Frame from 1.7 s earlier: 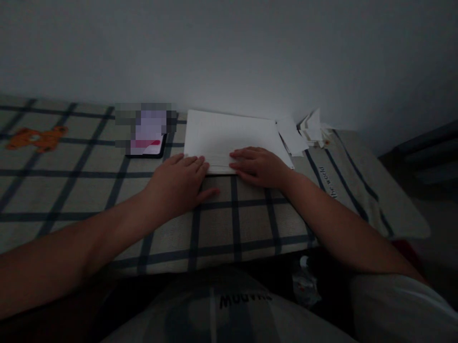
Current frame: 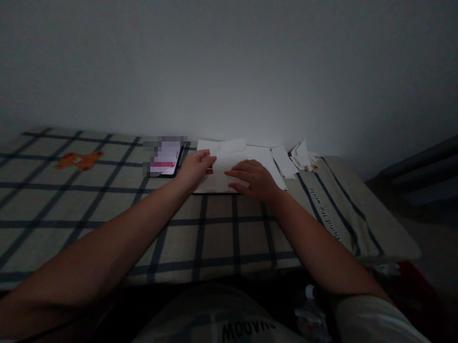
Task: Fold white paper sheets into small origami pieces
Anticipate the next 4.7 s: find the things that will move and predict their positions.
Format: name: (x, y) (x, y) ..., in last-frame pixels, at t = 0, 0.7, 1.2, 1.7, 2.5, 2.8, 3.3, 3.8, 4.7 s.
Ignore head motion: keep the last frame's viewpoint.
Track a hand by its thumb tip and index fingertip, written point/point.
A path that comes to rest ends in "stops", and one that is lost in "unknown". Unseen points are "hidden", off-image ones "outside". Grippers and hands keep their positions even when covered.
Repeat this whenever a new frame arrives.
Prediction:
small creased white paper sheet: (228, 159) (232, 179) (232, 181) (231, 183) (232, 199) (230, 199) (232, 194) (238, 183) (234, 172)
left hand: (219, 159)/(217, 161) (225, 165)/(223, 169) (222, 162)/(219, 168) (224, 165)/(221, 170) (228, 172)/(228, 174) (226, 171)/(226, 173) (229, 178)/(226, 182) (227, 179)/(228, 179) (213, 159)/(216, 156)
right hand: (228, 185)/(223, 175) (240, 164)/(242, 167) (240, 164)/(246, 169) (240, 163)/(244, 167) (233, 172)/(234, 175) (232, 173)/(232, 175) (236, 168)/(237, 170) (246, 160)/(246, 162) (251, 159)/(252, 162)

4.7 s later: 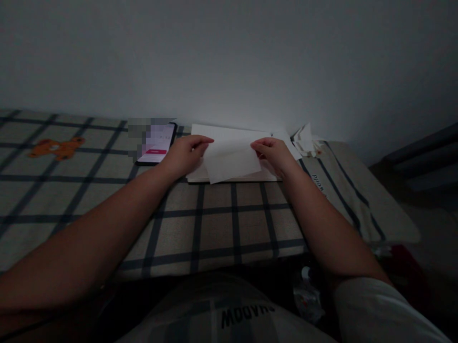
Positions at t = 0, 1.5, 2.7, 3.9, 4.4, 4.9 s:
small creased white paper sheet: (232, 159) (230, 185) (225, 173) (225, 162) (230, 168) (235, 166)
left hand: (209, 146)/(213, 142) (225, 162)/(216, 170) (214, 145)/(215, 151) (209, 140)/(208, 145) (214, 152)/(214, 151) (231, 180)/(235, 178)
right hand: (251, 145)/(252, 148) (234, 164)/(235, 167) (237, 159)/(247, 163) (246, 146)/(251, 151) (240, 158)/(240, 152) (239, 164)/(236, 161)

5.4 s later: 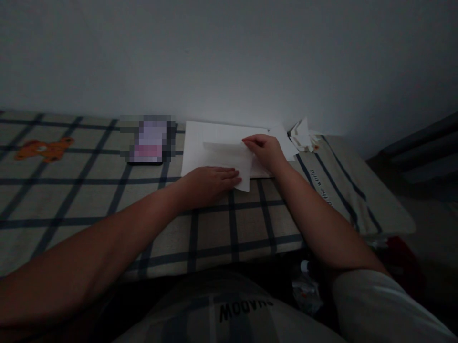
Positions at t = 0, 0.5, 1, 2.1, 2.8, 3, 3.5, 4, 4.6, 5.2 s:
small creased white paper sheet: (228, 162) (232, 164) (233, 161) (225, 161) (222, 156) (222, 155) stops
left hand: (226, 188)/(240, 181) (227, 191)/(236, 179) (226, 182)/(227, 173) (224, 178)/(218, 153) (228, 180)/(224, 177) (224, 172)/(220, 175) (216, 160)/(211, 163) (231, 178)/(232, 167) (239, 194)/(234, 168) (240, 194)/(233, 166)
right hand: (244, 143)/(240, 143) (246, 146)/(241, 147) (242, 145)/(241, 149) (238, 177)/(234, 175) (238, 175)/(234, 176) (239, 172)/(235, 175) (236, 161)/(234, 161) (236, 161)/(233, 162) (238, 161)/(236, 161) (240, 161)/(237, 162)

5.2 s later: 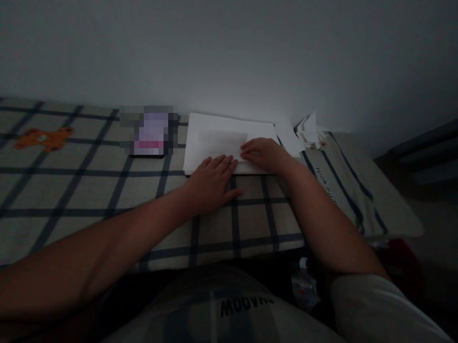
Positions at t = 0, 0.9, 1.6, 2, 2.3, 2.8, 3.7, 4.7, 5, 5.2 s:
right hand: (243, 156)/(240, 157) (244, 157)/(240, 159) (245, 155)/(240, 157) (247, 157)/(244, 160) (247, 157)/(244, 161) (247, 156)/(244, 159) (242, 155)/(240, 156) (244, 157)/(239, 157) (244, 164)/(242, 165) (243, 165)/(243, 167)

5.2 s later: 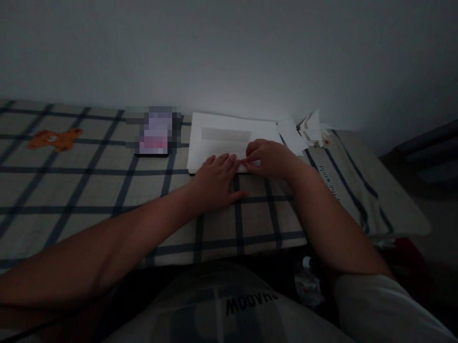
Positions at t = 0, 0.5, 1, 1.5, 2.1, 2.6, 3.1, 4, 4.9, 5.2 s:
small creased white paper sheet: (225, 147) (226, 146) (226, 146) (230, 147) (236, 164) (234, 164) (234, 168) (231, 165) (232, 167) (232, 171)
left hand: (248, 192)/(240, 160) (248, 192)/(240, 161) (248, 192)/(240, 161) (246, 191)/(241, 159) (226, 129)/(228, 128) (232, 147)/(227, 143) (229, 143)/(225, 147) (227, 137)/(221, 142) (229, 148)/(223, 152) (230, 154)/(225, 158)
right hand: (245, 163)/(246, 166) (243, 165)/(247, 166) (251, 158)/(256, 162) (246, 150)/(246, 143) (246, 141)/(246, 143) (237, 140)/(241, 147) (234, 146)/(237, 152) (233, 150)/(235, 156) (230, 157)/(237, 163) (229, 160)/(239, 167)

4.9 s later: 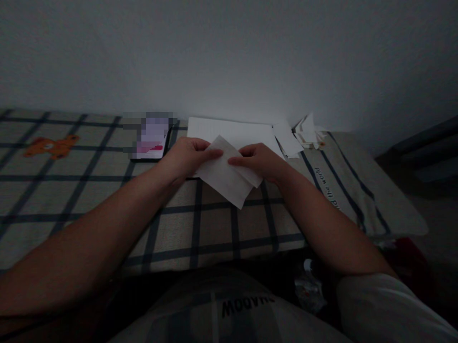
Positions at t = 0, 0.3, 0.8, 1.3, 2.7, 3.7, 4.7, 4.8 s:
small creased white paper sheet: (228, 171) (228, 175) (227, 171) (232, 179) (235, 190) (232, 181) (228, 165) (228, 165)
left hand: (225, 153)/(219, 156) (226, 158)/(221, 162) (225, 154)/(219, 158) (228, 163)/(221, 166) (235, 171)/(222, 176) (229, 165)/(219, 169) (224, 152)/(218, 155) (223, 152)/(217, 155)
right hand: (226, 162)/(233, 167) (225, 164)/(235, 171) (231, 159)/(236, 163) (230, 156)/(231, 161) (226, 154)/(228, 159) (229, 154)/(230, 157) (232, 164)/(237, 167) (232, 164)/(238, 168)

